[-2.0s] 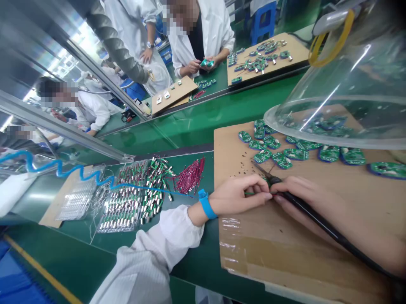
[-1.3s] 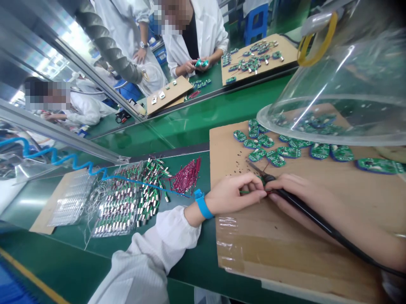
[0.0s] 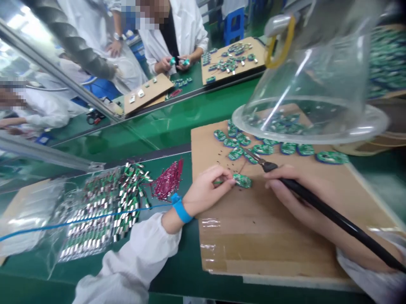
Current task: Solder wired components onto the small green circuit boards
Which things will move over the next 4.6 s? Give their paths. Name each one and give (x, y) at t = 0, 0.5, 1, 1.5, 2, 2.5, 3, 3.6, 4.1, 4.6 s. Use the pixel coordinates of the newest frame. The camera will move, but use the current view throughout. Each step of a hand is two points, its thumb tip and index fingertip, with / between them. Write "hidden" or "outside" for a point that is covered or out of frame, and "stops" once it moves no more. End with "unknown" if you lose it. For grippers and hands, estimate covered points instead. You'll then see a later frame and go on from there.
black soldering iron: (298, 189) (316, 181) (319, 186) (297, 190) (300, 186) (306, 183) (301, 190) (297, 193) (298, 195) (302, 189)
small green circuit board: (242, 181) (244, 182) (229, 187) stops
small wired component: (219, 180) (228, 183) (215, 187) (213, 183) (214, 184) (213, 179) (213, 185) stops
left hand: (236, 182)/(234, 184) (240, 187)/(241, 190) (226, 189)/(228, 192) (224, 186)/(223, 188) (224, 186)/(223, 188) (225, 183)/(224, 184) (225, 192)/(222, 194) (225, 193)/(222, 193) (225, 192)/(223, 192) (226, 190)/(222, 191)
right hand: (269, 182)/(266, 176) (283, 176)/(286, 164) (291, 179)/(292, 181) (271, 186)/(272, 186) (278, 180)/(277, 185) (283, 176)/(282, 183) (275, 188)/(275, 191) (271, 191)/(271, 192) (272, 193)/(273, 194) (280, 183)/(278, 188)

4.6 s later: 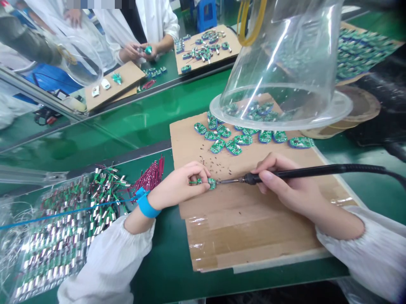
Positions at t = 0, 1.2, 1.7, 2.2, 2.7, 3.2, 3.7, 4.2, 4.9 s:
black soldering iron: (279, 175) (276, 178) (276, 178) (276, 177) (283, 174) (284, 171) (284, 171) (285, 171) (289, 173)
right hand: (259, 172)/(258, 176) (254, 179)/(255, 181) (255, 178)/(255, 181) (254, 179)/(254, 179) (265, 168)/(264, 174) (265, 167)/(265, 172) (264, 166)/(263, 171) (266, 165)/(265, 169) (271, 166)/(271, 172)

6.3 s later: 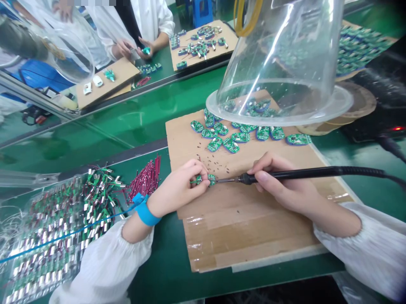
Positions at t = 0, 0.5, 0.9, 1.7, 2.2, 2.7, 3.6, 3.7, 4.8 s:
black soldering iron: (277, 176) (280, 173) (282, 170) (290, 157) (246, 174) (243, 184) (298, 160) (299, 158) (287, 171)
small green circuit board: (211, 180) (211, 181) (211, 181) (203, 207) (40, 137) stops
small green circuit board: (231, 146) (231, 146) (231, 146) (231, 146) (230, 153) (224, 178) (221, 173) stops
small wired component: (197, 181) (197, 181) (196, 181) (188, 203) hidden hidden hidden hidden hidden
left hand: (206, 183)/(206, 186) (207, 182)/(206, 184) (207, 183)/(206, 186) (192, 204)/(200, 202) (150, 169)/(144, 169) (140, 159)/(139, 163) (214, 176)/(212, 180) (214, 176)/(211, 180) (214, 182)/(211, 189)
right hand: (255, 175)/(253, 178) (259, 168)/(258, 175) (263, 165)/(262, 173) (268, 150)/(259, 147) (235, 168)/(222, 161) (233, 182)/(222, 177) (275, 155)/(274, 158) (276, 155)/(274, 158) (265, 169)/(264, 174)

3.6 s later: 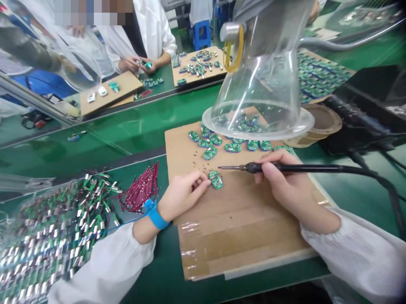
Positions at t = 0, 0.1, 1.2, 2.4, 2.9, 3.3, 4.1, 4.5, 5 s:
black soldering iron: (280, 168) (281, 166) (272, 178) (271, 181) (270, 179) (280, 170) (228, 188) (232, 188) (231, 192)
small green circuit board: (216, 180) (216, 179) (216, 179) (216, 179) (216, 179) (217, 180) (208, 183) (213, 185) (212, 187)
small wired component: hidden hidden hidden hidden hidden hidden hidden (72, 196) (62, 189)
left hand: (209, 183)/(206, 186) (208, 183)/(206, 187) (209, 188)/(206, 195) (208, 187)/(205, 193) (208, 186)/(205, 193) (207, 186)/(204, 193) (114, 191)/(116, 185) (82, 193)/(81, 195) (63, 180)/(71, 180)
right hand: (261, 164)/(261, 166) (262, 163)/(261, 166) (253, 176)/(253, 180) (250, 180)/(251, 183) (248, 178)/(250, 182) (264, 163)/(263, 170) (222, 188)/(210, 185) (224, 192)/(212, 187) (224, 192)/(211, 188)

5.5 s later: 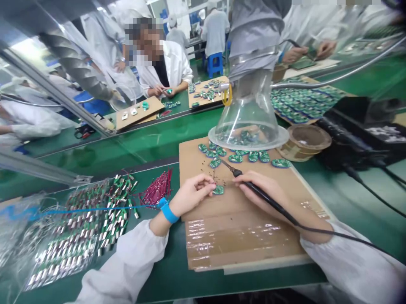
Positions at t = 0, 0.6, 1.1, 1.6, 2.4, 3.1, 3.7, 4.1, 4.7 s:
black soldering iron: (259, 192) (278, 179) (275, 184) (273, 186) (275, 184) (280, 180) (273, 187) (274, 187) (279, 181)
small green circuit board: (218, 190) (221, 183) (221, 181) (221, 181) (222, 183) stops
small wired component: (202, 186) (203, 185) (208, 186) (209, 186) (209, 186) (207, 185) (209, 188) stops
left hand: (217, 185)/(214, 186) (216, 187)/(213, 190) (219, 189)/(215, 192) (219, 188)/(214, 190) (219, 189)/(215, 190) (218, 187)/(216, 189) (219, 194)/(217, 195) stops
right hand: (242, 186)/(233, 182) (259, 175)/(258, 178) (257, 181)/(259, 187) (252, 184)/(255, 188) (256, 181)/(258, 186) (262, 176)/(264, 184) (253, 185)/(254, 189) (255, 185)/(256, 189) (261, 177)/(262, 182)

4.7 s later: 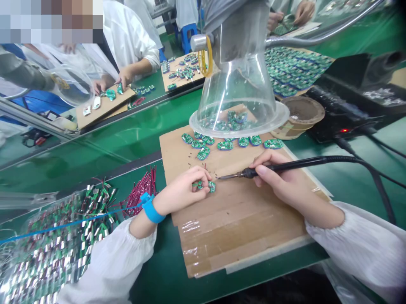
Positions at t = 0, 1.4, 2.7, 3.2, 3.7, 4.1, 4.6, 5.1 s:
black soldering iron: (276, 168) (238, 190) (236, 185) (267, 179) (273, 172) (270, 174) (269, 176) (268, 177)
small green circuit board: (211, 187) (80, 144) stops
small green circuit board: (203, 154) (220, 186) (216, 181) stops
left hand: (208, 191)/(207, 192) (129, 168)/(129, 171) (209, 185)/(209, 188) (209, 190)/(208, 195) stops
right hand: (256, 166)/(257, 171) (225, 189)/(214, 185) (221, 185)/(212, 176) (243, 176)/(243, 161) (254, 171)/(255, 174) (250, 176)/(250, 178) (248, 179)/(249, 180) (247, 180)/(250, 181)

